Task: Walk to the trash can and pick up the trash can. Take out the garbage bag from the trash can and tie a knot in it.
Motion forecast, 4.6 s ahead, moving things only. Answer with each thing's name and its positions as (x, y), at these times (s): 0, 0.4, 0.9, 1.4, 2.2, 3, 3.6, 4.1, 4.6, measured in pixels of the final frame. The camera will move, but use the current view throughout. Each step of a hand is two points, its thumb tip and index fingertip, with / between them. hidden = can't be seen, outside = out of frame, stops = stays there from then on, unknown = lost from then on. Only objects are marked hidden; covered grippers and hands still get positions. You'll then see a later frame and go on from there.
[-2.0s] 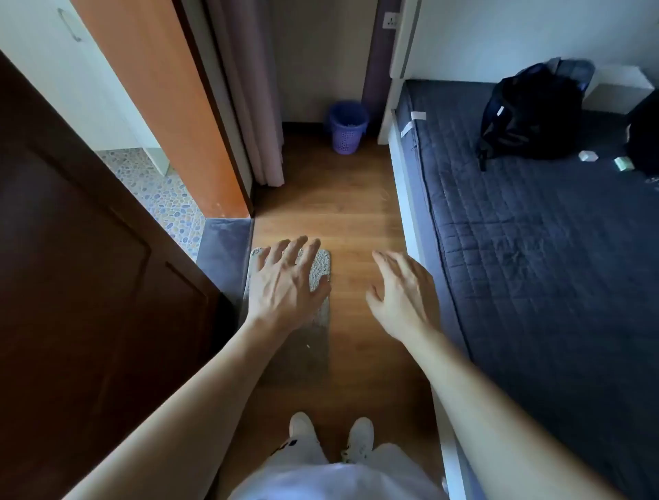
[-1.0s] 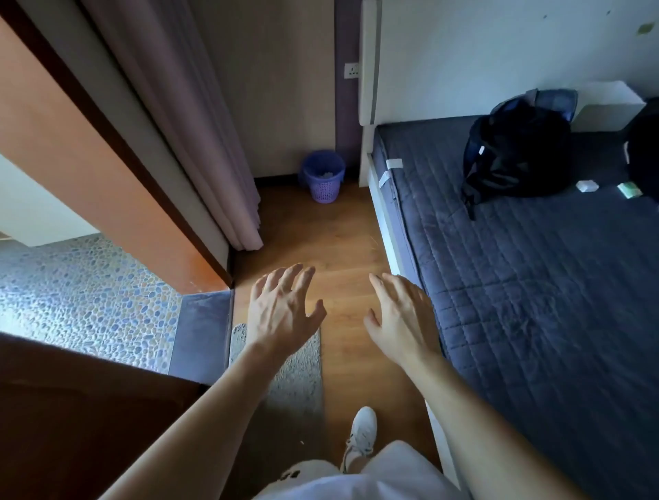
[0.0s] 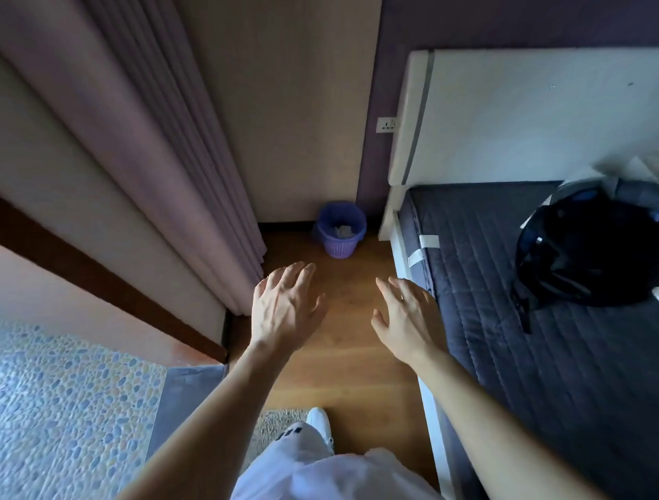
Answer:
left hand: (321, 300)/(310, 269) (318, 228)/(310, 210) (336, 173)/(327, 158) (328, 165)/(321, 151) (338, 212)/(332, 204) (334, 241)/(332, 234) (324, 228)/(320, 229) (319, 229)/(320, 231) (318, 232)/(320, 236)
right hand: (379, 320)/(383, 289) (369, 241)/(374, 222) (382, 175)/(386, 159) (376, 160)/(379, 147) (366, 216)/(368, 204) (346, 244)/(345, 237) (360, 227)/(360, 237) (363, 230)/(363, 232) (366, 237)/(362, 244)

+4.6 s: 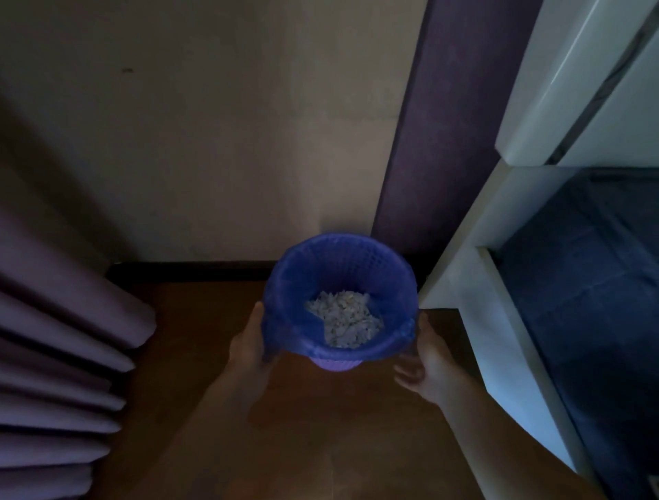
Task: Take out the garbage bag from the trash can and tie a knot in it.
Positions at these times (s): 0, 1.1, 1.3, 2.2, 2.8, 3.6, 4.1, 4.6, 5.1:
blue plastic garbage bag: (341, 300) (343, 304) (341, 305) (357, 324) (362, 328) (361, 327) (364, 325) (360, 333) (366, 329)
left hand: (268, 303)/(277, 313) (257, 278)/(277, 281) (258, 277)/(275, 279) (307, 305)/(312, 290) (335, 290)/(348, 292) (301, 336)/(310, 348) (298, 279)/(316, 286) (358, 259)/(372, 233) (370, 322)/(373, 278)
right hand: (414, 319)/(398, 337) (415, 313)/(411, 309) (426, 305)/(425, 305) (415, 275)/(407, 280) (399, 293)/(389, 293) (434, 303)/(427, 317) (433, 270)/(425, 275) (352, 304)/(382, 210) (355, 262)/(352, 265)

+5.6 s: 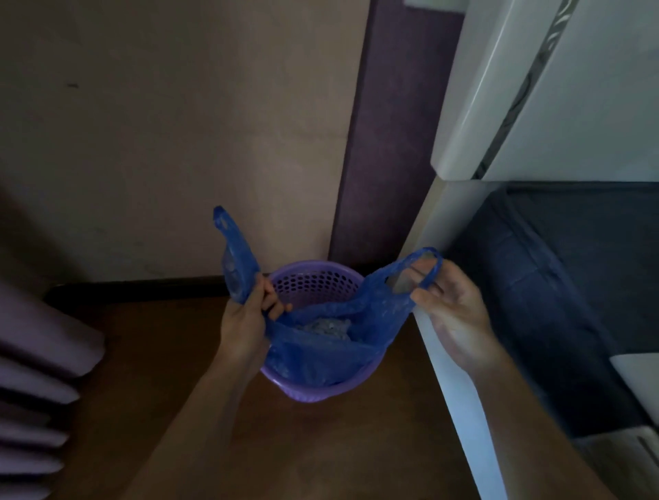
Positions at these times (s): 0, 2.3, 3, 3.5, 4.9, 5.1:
blue plastic garbage bag: (327, 338) (320, 353) (313, 359) (322, 343) (312, 346) (304, 343)
left hand: (262, 275)/(269, 292) (307, 331)/(328, 276) (312, 327)/(320, 314) (321, 331)/(326, 316) (308, 316)/(317, 320) (302, 315)/(312, 315)
right hand: (412, 295)/(410, 262) (298, 306)/(284, 304) (319, 322)/(309, 306) (321, 290)/(322, 297) (327, 306)/(314, 291) (321, 315)/(320, 302)

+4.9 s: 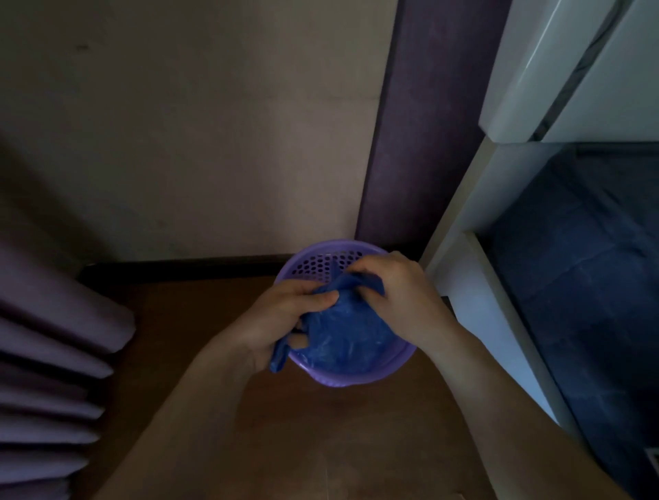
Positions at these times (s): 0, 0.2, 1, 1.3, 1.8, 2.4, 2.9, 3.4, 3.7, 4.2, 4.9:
blue plastic garbage bag: (342, 329) (333, 326) (341, 321) (345, 333) (342, 311) (341, 323) (346, 336) (414, 96) hidden hidden hidden
left hand: (338, 296)/(347, 301) (331, 296)/(342, 296) (320, 293)/(318, 284) (323, 315)/(314, 312) (267, 246)/(269, 267) (219, 272)/(219, 284) (316, 269)/(327, 283) outside/(357, 12) unknown
right hand: (358, 286)/(344, 270) (352, 296)/(351, 281) (384, 240)/(390, 282) (380, 278)/(392, 297) (448, 228)/(448, 244) (474, 264)/(474, 282) (377, 252)/(372, 275) outside unknown

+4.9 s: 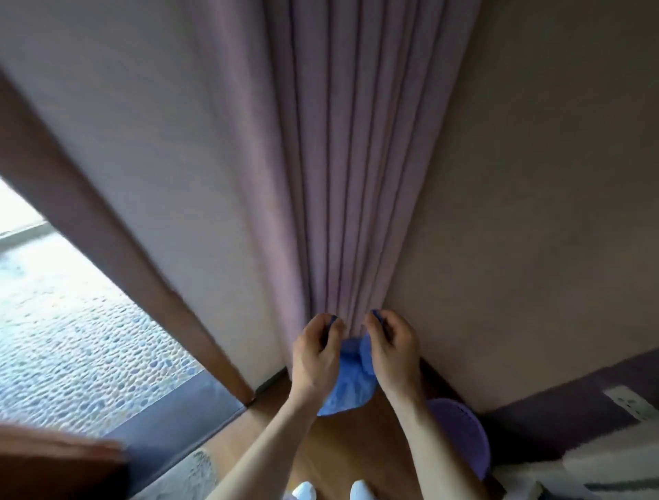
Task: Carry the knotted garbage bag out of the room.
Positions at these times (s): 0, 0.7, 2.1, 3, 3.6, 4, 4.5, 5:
blue plastic garbage bag: (349, 376) outside hidden hidden hidden hidden hidden hidden
left hand: (335, 325)/(334, 344) outside unknown
right hand: (370, 316)/(368, 333) outside unknown

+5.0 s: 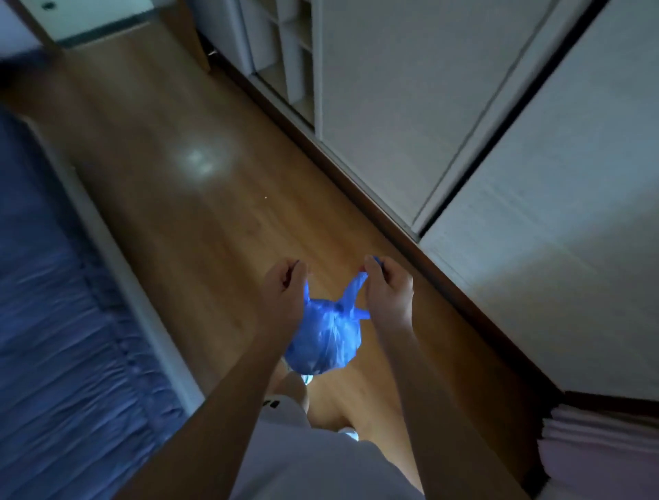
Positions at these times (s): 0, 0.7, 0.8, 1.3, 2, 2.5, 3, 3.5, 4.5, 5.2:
blue plastic garbage bag: (324, 335) (201, 135) (192, 129) (175, 65) (129, 24) outside outside outside outside outside
left hand: (303, 270)/(304, 286) (173, 125)/(181, 134) (164, 113)/(171, 121) (141, 48)/(149, 52) (92, 8)/(102, 14) outside outside outside outside outside
right hand: (368, 265)/(364, 282) (224, 101)/(219, 111) (213, 90)/(208, 97) (176, 21)/(177, 35) outside outside outside outside outside outside

